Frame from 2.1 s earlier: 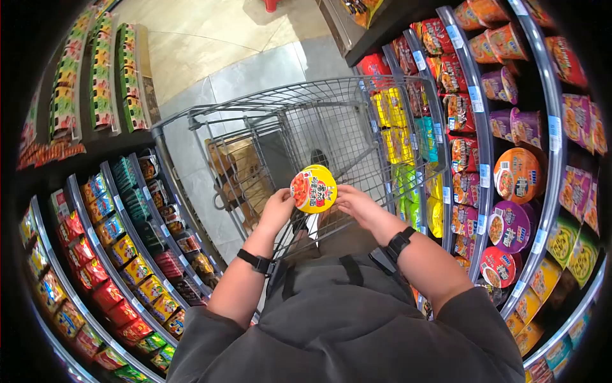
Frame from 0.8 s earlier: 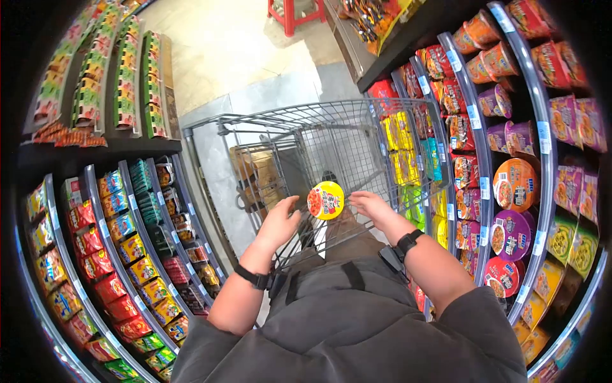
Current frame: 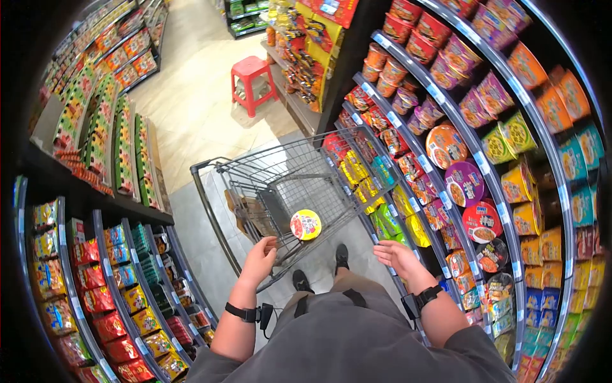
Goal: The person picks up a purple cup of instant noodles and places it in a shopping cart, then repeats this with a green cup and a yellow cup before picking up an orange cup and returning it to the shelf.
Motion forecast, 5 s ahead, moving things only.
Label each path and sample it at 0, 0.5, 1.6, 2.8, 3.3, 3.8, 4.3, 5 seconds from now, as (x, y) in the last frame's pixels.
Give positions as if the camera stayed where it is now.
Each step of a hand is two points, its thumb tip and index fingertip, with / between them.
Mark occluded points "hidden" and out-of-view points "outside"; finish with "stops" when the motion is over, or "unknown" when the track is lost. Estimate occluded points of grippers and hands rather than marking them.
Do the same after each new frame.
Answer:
golden braised beef noodle cup: (552, 244) (552, 244) (552, 244) (548, 251) (549, 264) (516, 299) (496, 310) (365, 284)
left hand: (274, 250)/(275, 238) (333, 229)/(335, 220) (497, 281)/(504, 273) (545, 243)/(553, 232) (537, 271)/(547, 253) (503, 312)/(514, 292) (481, 324)/(497, 300) (326, 312)/(332, 279)
right hand: (388, 248)/(380, 242) (430, 277)/(424, 270) (503, 333)/(503, 324) (547, 276)/(555, 263) (541, 304)/(549, 287) (515, 329)/(519, 306) (497, 337)/(500, 312) (409, 314)/(393, 280)

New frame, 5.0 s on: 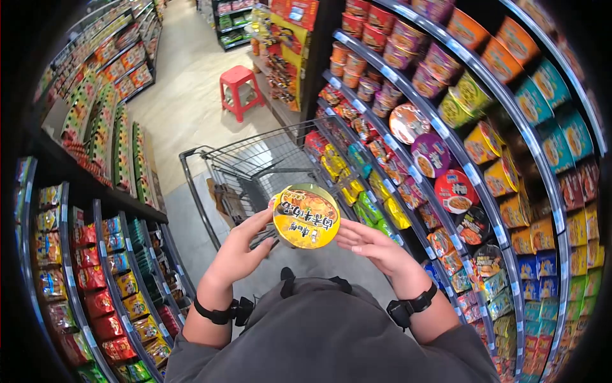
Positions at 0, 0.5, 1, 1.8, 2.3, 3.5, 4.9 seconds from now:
golden braised beef noodle cup: (306, 217) (253, 216) (254, 197) (278, 210) (276, 203) stops
left hand: (269, 243)/(274, 209) (220, 244)/(222, 220) (229, 209)/(230, 198) (266, 211)/(263, 215) (263, 204)/(260, 204) (259, 239)/(259, 231) (471, 235)/(477, 227)
right hand: (353, 249)/(338, 220) (287, 227)/(276, 211) (279, 188)/(272, 188) (291, 195)/(288, 198) (291, 191)/(289, 193) (360, 228)/(355, 225) (499, 299)/(497, 290)

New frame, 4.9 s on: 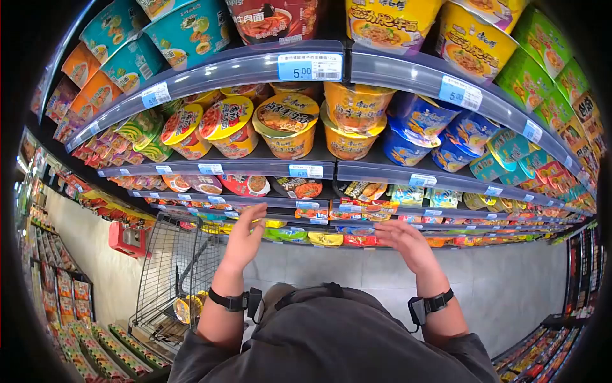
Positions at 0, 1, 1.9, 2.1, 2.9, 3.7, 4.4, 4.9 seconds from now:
golden braised beef noodle cup: (286, 124) (287, 132) (278, 178) (277, 219) (178, 298) (134, 330) (164, 286) (200, 278)
left hand: (262, 225)/(263, 206) (264, 158)/(259, 122) (244, 218)/(232, 179) (245, 253)/(236, 219) (169, 330)/(156, 305) (137, 354)/(124, 341) (152, 293)/(154, 288) (187, 277)/(192, 283)
right hand: (394, 233)/(383, 222) (311, 171)/(297, 140) (334, 229)/(313, 206) (338, 254)/(317, 224) (204, 318)/(191, 291) (133, 333)/(132, 321) (156, 276)/(161, 274) (187, 268)/(191, 269)

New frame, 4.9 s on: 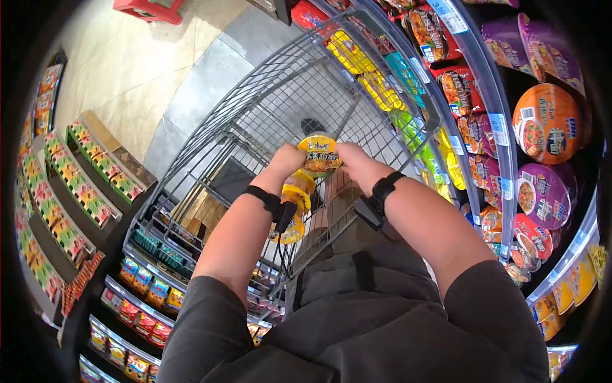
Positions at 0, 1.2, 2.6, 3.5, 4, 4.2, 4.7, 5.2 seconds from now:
left hand: (303, 149)/(298, 156) (244, 178)/(247, 161) (273, 321)/(277, 309) (454, 323)/(465, 314) (482, 334)/(493, 326) (499, 335)/(510, 326) (552, 312)/(566, 299) (557, 302)/(577, 285)
right hand: (330, 149)/(327, 147) (332, 158)/(329, 150) (440, 300)/(440, 288) (455, 310)/(457, 302) (467, 305)/(468, 298) (486, 311)/(488, 303) (527, 327)/(534, 317) (547, 321)/(557, 315)

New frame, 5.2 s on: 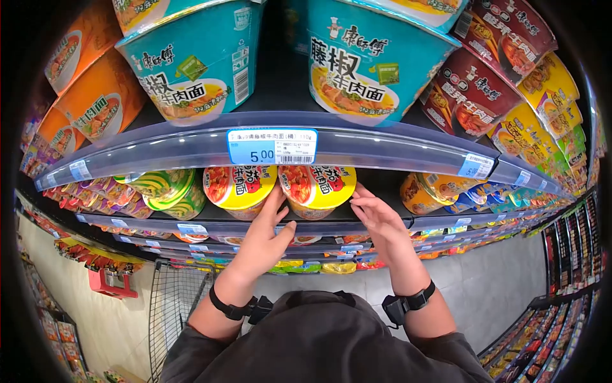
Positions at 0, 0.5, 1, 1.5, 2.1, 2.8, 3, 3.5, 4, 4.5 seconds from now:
yellow tomato-egg noodle cup: (318, 188) (332, 199) (344, 252) (321, 336) outside outside outside (178, 349) (208, 335) (211, 334)
left hand: (292, 226)/(279, 182) (299, 240)/(289, 188) (316, 314)/(304, 274) outside/(293, 364) outside outside outside (176, 365)/(170, 355) (201, 342)/(202, 340) (203, 339)/(206, 339)
right hand: (366, 224)/(355, 201) (389, 232)/(373, 216) (411, 270)/(393, 260) (392, 330)/(368, 329) outside outside outside (185, 344)/(183, 335) (205, 330)/(208, 329) (210, 330)/(211, 330)

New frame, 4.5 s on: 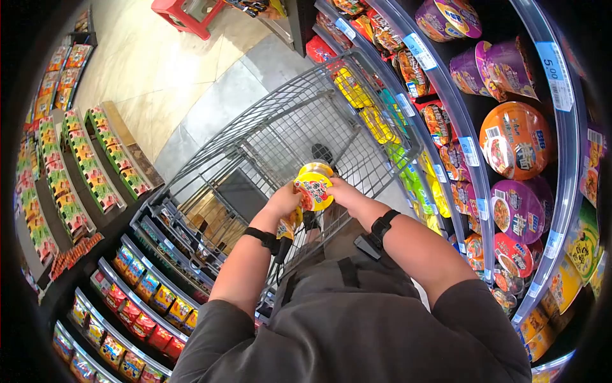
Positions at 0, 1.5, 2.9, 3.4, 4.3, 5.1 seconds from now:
yellow tomato-egg noodle cup: (570, 279) (570, 279) (570, 279) (570, 279) (569, 280) (561, 302)
left hand: (302, 193)/(299, 188) (247, 309)/(248, 294) (427, 340)/(437, 330) (472, 326)/(486, 317) (557, 297)/(581, 279) (544, 325)/(574, 298)
right hand: (323, 191)/(318, 186) (372, 303)/(365, 294) (433, 343)/(433, 337) (458, 334)/(460, 327) (528, 334)/(538, 322) (533, 340)/(547, 327)

